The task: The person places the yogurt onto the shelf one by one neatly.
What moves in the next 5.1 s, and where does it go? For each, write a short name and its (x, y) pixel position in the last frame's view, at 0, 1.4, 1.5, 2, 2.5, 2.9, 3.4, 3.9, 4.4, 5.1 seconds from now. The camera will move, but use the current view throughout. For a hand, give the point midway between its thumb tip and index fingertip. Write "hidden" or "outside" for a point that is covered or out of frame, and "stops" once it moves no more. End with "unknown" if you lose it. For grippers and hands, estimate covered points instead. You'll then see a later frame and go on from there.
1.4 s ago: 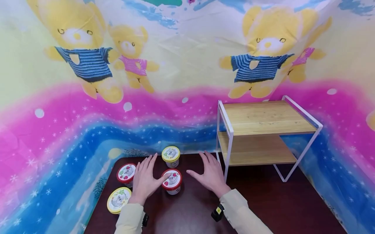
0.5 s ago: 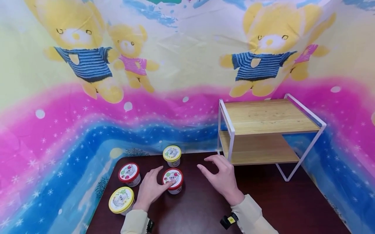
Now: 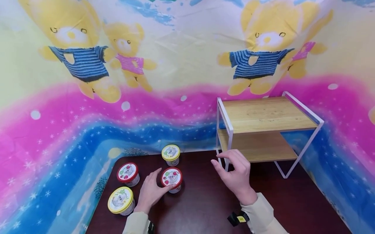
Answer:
left hand: (169, 177) (172, 179) (172, 179) (173, 179) (174, 178) (174, 177) (174, 178) (174, 178) (175, 177) (176, 173)
right hand: (217, 159) (295, 141) (299, 141) (315, 143) (321, 136) (316, 136) (312, 138) stops

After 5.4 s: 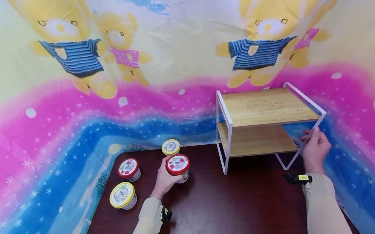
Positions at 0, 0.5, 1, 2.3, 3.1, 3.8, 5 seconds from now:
red-lidded yogurt cup: (178, 168) (182, 162) (181, 160) (185, 156) (190, 147) (197, 136) (227, 101)
left hand: (180, 165) (181, 157) (182, 156) (187, 153) (192, 144) (199, 133) (230, 96)

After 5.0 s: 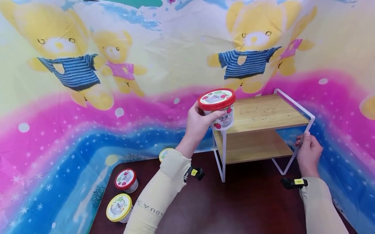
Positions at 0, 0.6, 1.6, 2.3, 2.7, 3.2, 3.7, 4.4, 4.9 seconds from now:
red-lidded yogurt cup: (218, 108) (235, 103) (254, 109) (251, 110) (248, 110) stops
left hand: (220, 103) (237, 98) (253, 103) (251, 104) (247, 106) (243, 107) (242, 108) (241, 105) (234, 108)

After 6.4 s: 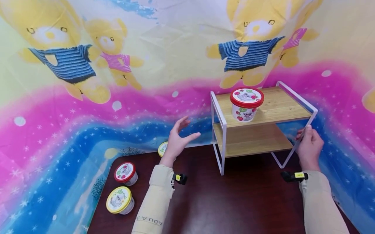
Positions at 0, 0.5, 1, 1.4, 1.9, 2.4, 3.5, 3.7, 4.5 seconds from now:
yellow-lidded yogurt cup: (162, 150) (162, 150) (162, 150) (162, 150) (162, 150) (162, 150) (170, 149) (171, 150) (171, 153)
left hand: (194, 124) (178, 126) (169, 132) (167, 137) (168, 140) (169, 145) (171, 149) (172, 150) (174, 155)

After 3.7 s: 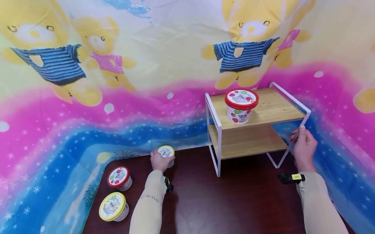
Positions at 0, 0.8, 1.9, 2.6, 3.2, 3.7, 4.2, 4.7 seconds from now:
yellow-lidded yogurt cup: (166, 155) (167, 158) (168, 158) (170, 155) (172, 151) (174, 146) (181, 143) (184, 146)
left hand: (167, 153) (169, 157) (171, 159) (173, 160) (174, 153) (175, 148) (182, 147) (187, 149)

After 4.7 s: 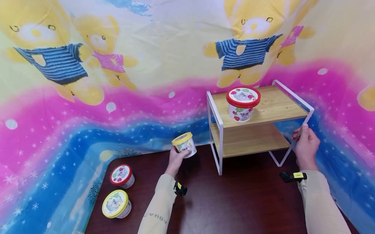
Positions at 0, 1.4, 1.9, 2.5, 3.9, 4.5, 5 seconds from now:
yellow-lidded yogurt cup: (185, 145) (194, 143) (199, 146) (203, 153) (233, 165) (244, 162) (248, 156)
left hand: (189, 147) (199, 147) (203, 149) (207, 155) (237, 169) (247, 165) (249, 159)

